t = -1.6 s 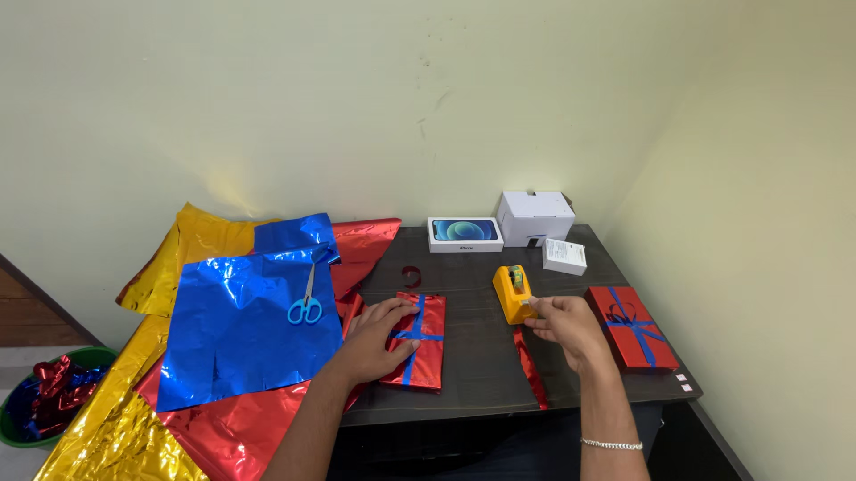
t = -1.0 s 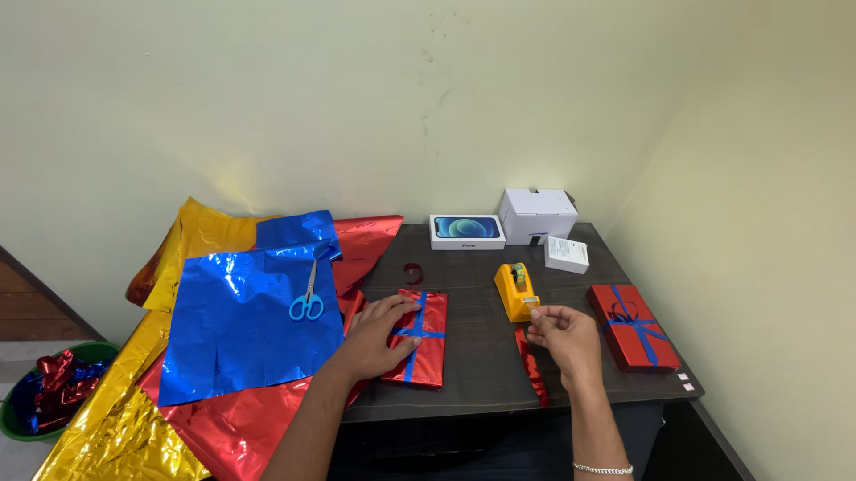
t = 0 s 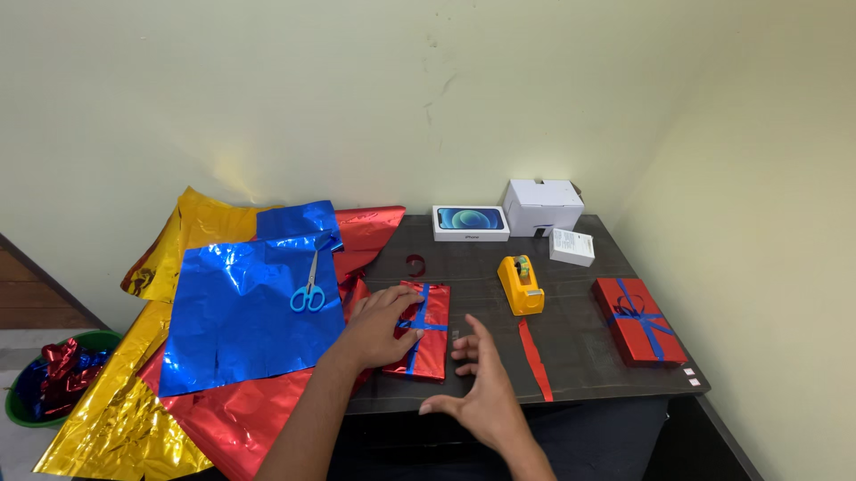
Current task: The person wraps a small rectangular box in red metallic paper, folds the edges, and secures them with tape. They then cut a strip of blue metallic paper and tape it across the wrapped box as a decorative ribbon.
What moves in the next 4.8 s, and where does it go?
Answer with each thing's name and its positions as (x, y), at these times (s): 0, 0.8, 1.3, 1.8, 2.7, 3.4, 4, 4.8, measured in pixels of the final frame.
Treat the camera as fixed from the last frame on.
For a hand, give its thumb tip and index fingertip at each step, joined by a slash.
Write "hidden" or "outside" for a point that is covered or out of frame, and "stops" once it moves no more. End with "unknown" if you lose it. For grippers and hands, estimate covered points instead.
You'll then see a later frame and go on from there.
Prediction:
small red wrapped box with blue cross ribbon: (419, 330) (423, 309) stops
piece of clear tape: (456, 335) (478, 311) (457, 316) (432, 309) hidden hidden hidden hidden
left hand: (417, 338)/(419, 299) (424, 324)/(420, 295) (424, 329)/(421, 297) (426, 329)/(412, 285) (426, 332)/(422, 309) (422, 333)/(417, 327) (410, 333)/(416, 321) (417, 337)/(403, 303)
right hand: (423, 403)/(469, 315) (439, 356)/(474, 293) (452, 317)/(462, 291) (426, 316)/(430, 290) (427, 321)/(435, 301) (431, 323)/(442, 307) (453, 315)/(446, 298) (432, 350)/(462, 335)

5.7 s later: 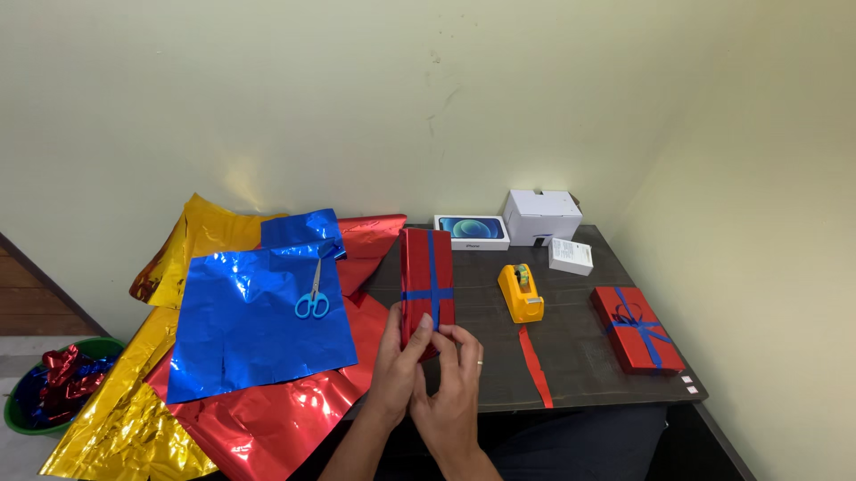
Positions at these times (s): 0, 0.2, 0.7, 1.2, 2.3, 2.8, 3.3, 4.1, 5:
small red wrapped box with blue cross ribbon: (428, 293) (425, 295) (441, 309) (443, 311) (435, 317) stops
left hand: (423, 318)/(427, 305) (412, 318)/(422, 301) (431, 322)/(439, 325) (434, 325)/(416, 308) (432, 329)/(401, 314) (432, 329)/(404, 314) (427, 332)/(414, 317) (319, 301)/(290, 295) (314, 318)/(307, 320)
right hand: (415, 364)/(428, 331) (425, 368)/(424, 339) (461, 326)/(468, 312) (461, 330)/(466, 316) (453, 330)/(463, 319) (449, 335)/(463, 317) (449, 341)/(456, 325) (446, 343)/(449, 330) (439, 336)/(442, 327)

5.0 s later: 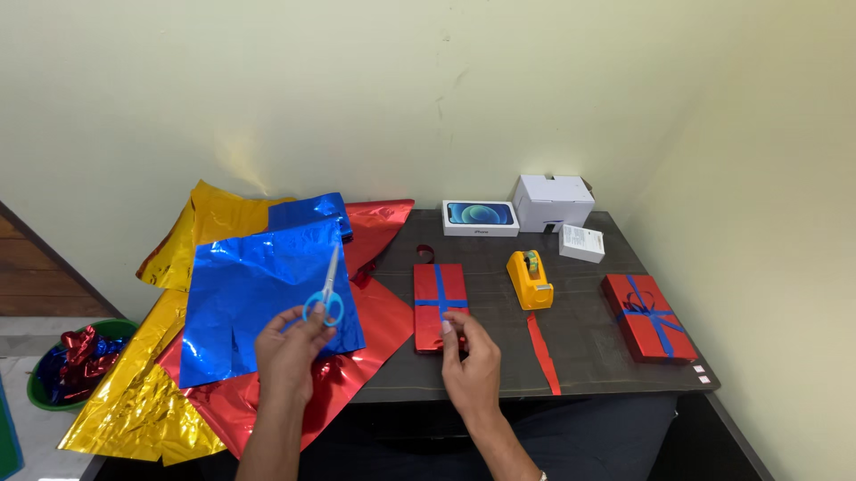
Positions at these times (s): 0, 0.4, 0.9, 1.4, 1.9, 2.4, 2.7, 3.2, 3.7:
blue-handled scissors: (326, 293) (402, 310) (405, 324) (402, 326) (402, 332) (408, 318) (396, 313) (415, 295) (444, 274)
blue metallic paper sheet: (269, 301) (269, 301) (269, 301) (277, 298) (282, 301) (299, 300) (330, 298) (348, 287) (372, 287)
left hand: (318, 306)/(311, 308) (393, 336)/(387, 329) (270, 303)/(249, 296) (238, 335)/(191, 324) (211, 324)/(206, 320) (281, 296)/(270, 283) (374, 324)/(346, 283) (354, 348)/(343, 280) (326, 302)/(331, 308)
right hand: (444, 325)/(446, 316) (390, 321)/(386, 316) (392, 322)/(392, 327) (392, 326)/(382, 319) (384, 335)/(385, 331) (381, 325)/(386, 317) (373, 311)/(381, 303) (379, 297)/(393, 291) (421, 273)/(425, 264)

